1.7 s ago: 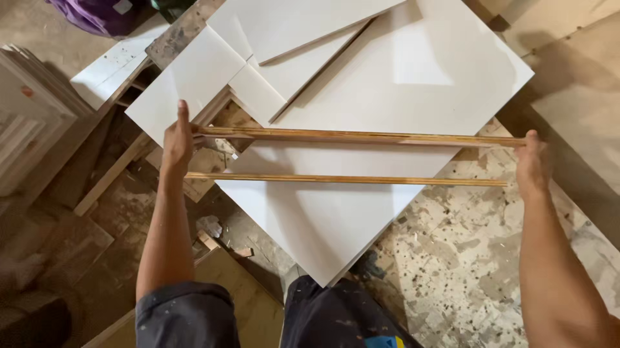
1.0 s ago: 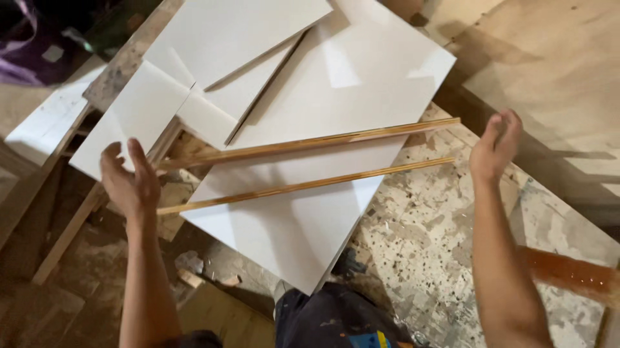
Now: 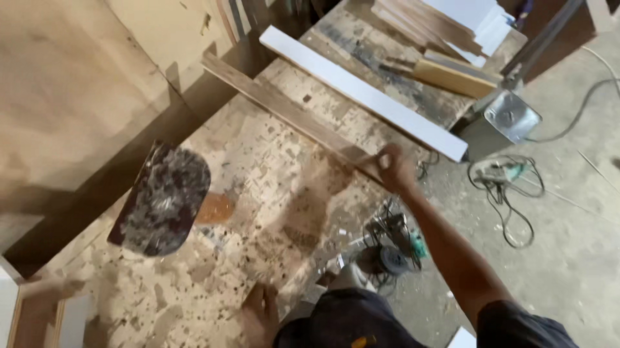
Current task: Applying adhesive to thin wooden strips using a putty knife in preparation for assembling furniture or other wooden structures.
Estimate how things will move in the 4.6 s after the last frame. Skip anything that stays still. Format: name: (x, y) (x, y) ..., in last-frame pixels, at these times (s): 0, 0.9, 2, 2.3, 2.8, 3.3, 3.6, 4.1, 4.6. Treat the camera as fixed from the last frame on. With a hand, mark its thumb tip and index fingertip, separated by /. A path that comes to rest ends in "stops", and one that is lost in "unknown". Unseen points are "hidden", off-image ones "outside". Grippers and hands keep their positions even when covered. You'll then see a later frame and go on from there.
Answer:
white-faced plywood strip: (360, 94) (338, 130) (364, 137) (335, 120) (395, 101) (251, 144) (206, 164) (257, 279) (248, 332)
left hand: (273, 287)/(273, 302) (342, 164)/(346, 168) (402, 216)/(365, 194) (330, 180)/(338, 160) (373, 196)/(380, 208) (281, 202)/(309, 196) (252, 229)/(287, 222) outside outside
right hand: (375, 156)/(377, 159) (384, 213)/(378, 207) (400, 229)/(399, 249) (381, 249)/(407, 217) (376, 251)/(414, 233) (391, 259)/(388, 248) (372, 266)/(372, 262) (337, 297)/(335, 295) (297, 317)/(285, 317)

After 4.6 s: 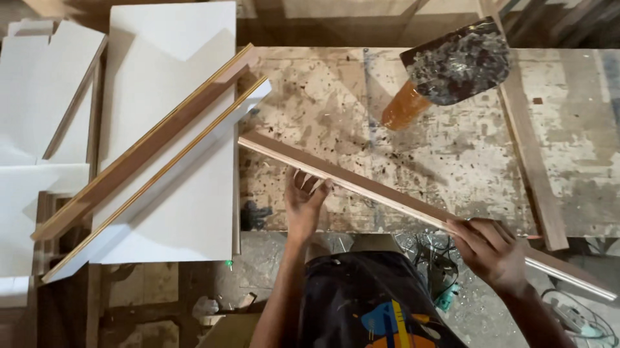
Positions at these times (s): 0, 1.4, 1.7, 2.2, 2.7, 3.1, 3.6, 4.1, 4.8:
white-faced plywood strip: (412, 208) (388, 191) (386, 189) (379, 173) (386, 176) (389, 173) (389, 173) (391, 180) (391, 181)
left hand: (327, 183)/(297, 160) (321, 208)/(313, 190) (315, 205)/(311, 188) (328, 184)/(321, 161) (325, 169)/(314, 160) (314, 153)/(268, 152) (264, 165)/(247, 164) (255, 163)/(249, 157) (300, 170)/(276, 155)
right hand: (450, 234)/(451, 225) (506, 204)/(514, 183) (515, 205)/(520, 181) (488, 179)/(491, 159) (462, 194)/(463, 171) (478, 186)/(496, 158) (508, 181)/(535, 161) (529, 171)/(525, 170) (527, 173)/(521, 172)

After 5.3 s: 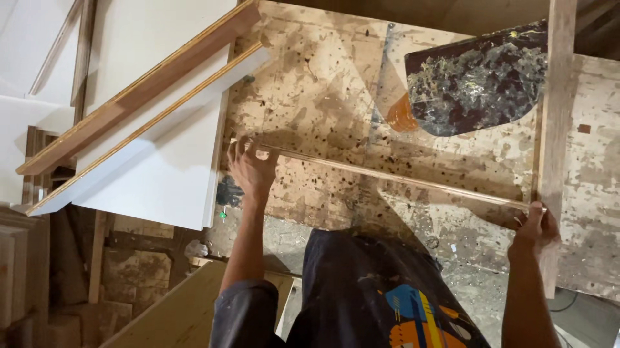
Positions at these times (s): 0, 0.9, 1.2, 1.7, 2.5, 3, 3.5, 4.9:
dark glue-crusted putty scraper: (477, 81) (477, 81) (477, 81) (516, 97) outside outside outside outside
plastic bottle of amber glue: (402, 114) hidden hidden hidden (340, 221) (430, 221) (464, 243) (467, 84)
left hand: (279, 144)/(260, 138) (352, 203)/(353, 183) (438, 122)/(425, 74) (457, 129)/(444, 73) (386, 305)/(419, 238) (490, 310)/(539, 233) (517, 324)/(570, 253) (507, 125)/(464, 56)
right hand: (536, 205)/(531, 203) (546, 174)/(599, 162) (473, 134)/(553, 108) (526, 128)/(542, 97) outside/(519, 332) outside outside outside

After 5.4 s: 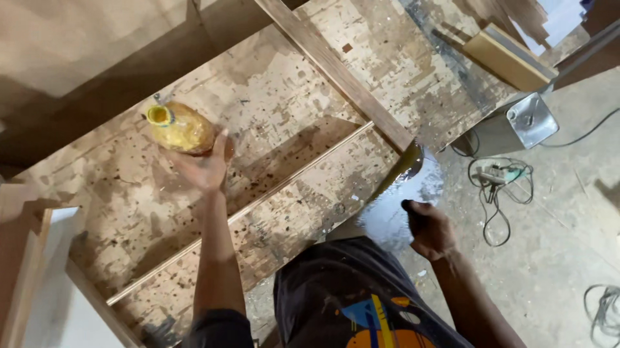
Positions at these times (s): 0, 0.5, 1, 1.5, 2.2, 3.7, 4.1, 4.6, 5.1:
white-faced plywood strip: (247, 209) (244, 213) (245, 215) (245, 214) (244, 211) (263, 200) (265, 195) (267, 194) (273, 190)
dark glue-crusted putty scraper: (399, 198) (367, 156) (369, 147) (374, 140) (375, 149) (302, 194) (305, 201) (303, 195) (334, 198)
left hand: (228, 132)/(161, 135) (319, 173)/(303, 158) (310, 171)/(301, 168) (317, 172)/(304, 166) (313, 169)/(302, 166) (261, 204)/(254, 199) (262, 208)/(253, 204) (263, 207)/(256, 203) (273, 206)/(262, 208)
right hand: (416, 222)/(414, 207) (375, 165)/(356, 155) (381, 166)/(352, 150) (382, 158)/(357, 144) (382, 163)/(355, 155) (309, 207)/(281, 198) (312, 215)/(281, 206) (313, 210)/(283, 202) (327, 219)/(327, 193)

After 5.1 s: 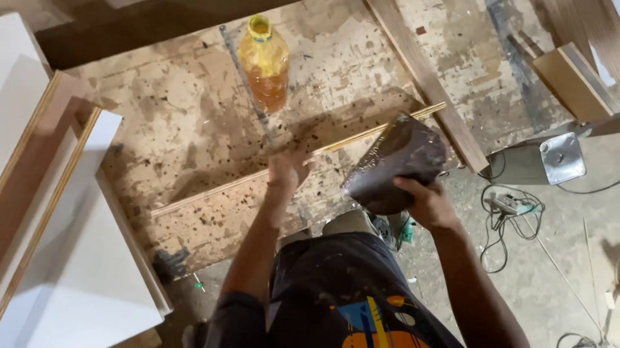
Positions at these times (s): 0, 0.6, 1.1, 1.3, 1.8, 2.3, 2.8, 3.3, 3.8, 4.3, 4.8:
white-faced plywood strip: (305, 157) (308, 157) (309, 158) (307, 159) (310, 155) (302, 160) (304, 158) (308, 158) (297, 162) (296, 162) (284, 168)
dark glue-crusted putty scraper: (395, 164) (330, 171) (333, 171) (333, 185) (295, 193) (285, 192) (288, 187) (256, 210) (240, 210) (247, 206) (214, 232)
left hand: (314, 166)/(300, 166) (274, 181)/(262, 173) (272, 183)/(262, 176) (271, 181)/(261, 176) (238, 191)/(226, 182) (235, 194)/(225, 183) (238, 195)/(229, 187) (220, 197)/(209, 192) (201, 202)/(193, 192) (200, 204)/(193, 198) (180, 209)/(170, 204)
right hand: (383, 183)/(388, 159) (334, 185)/(307, 172) (338, 186)/(311, 171) (345, 197)/(311, 181) (310, 207)/(278, 186) (292, 206)/(263, 193) (297, 201)/(266, 188) (266, 224)/(233, 210) (250, 223)/(214, 211) (254, 219)/(221, 206) (227, 245)/(186, 228)

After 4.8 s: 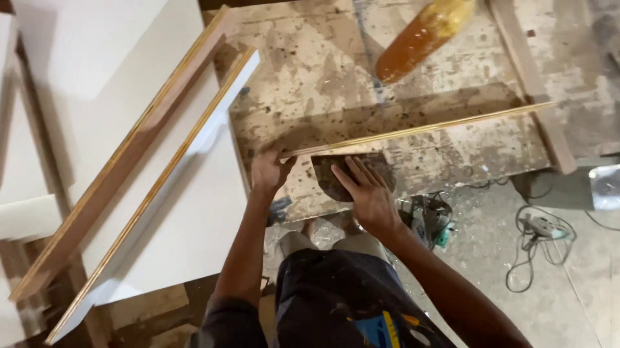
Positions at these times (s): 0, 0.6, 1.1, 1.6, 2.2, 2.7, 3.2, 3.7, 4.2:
white-faced plywood strip: (412, 131) (407, 132) (406, 133) (395, 136) (393, 135) (396, 133) (398, 134) (424, 128) (417, 132)
dark glue-crusted putty scraper: (353, 176) (327, 168) (328, 169) (310, 173) (307, 172) (330, 166) (334, 169) (413, 197) (465, 141)
left hand: (297, 157)/(289, 151) (289, 157)/(283, 154) (291, 159)/(284, 153) (278, 157)/(282, 160) (274, 155)/(282, 156) (290, 159)/(281, 152) (292, 158)/(283, 149) (309, 156)/(296, 147) (375, 143)/(373, 140)
right hand: (358, 191)/(330, 167) (332, 184)/(302, 161) (333, 185)/(304, 162) (317, 188)/(285, 165) (314, 189)/(283, 165) (338, 185)/(306, 159) (341, 190)/(311, 163) (428, 211)/(425, 194) (466, 153)/(445, 138)

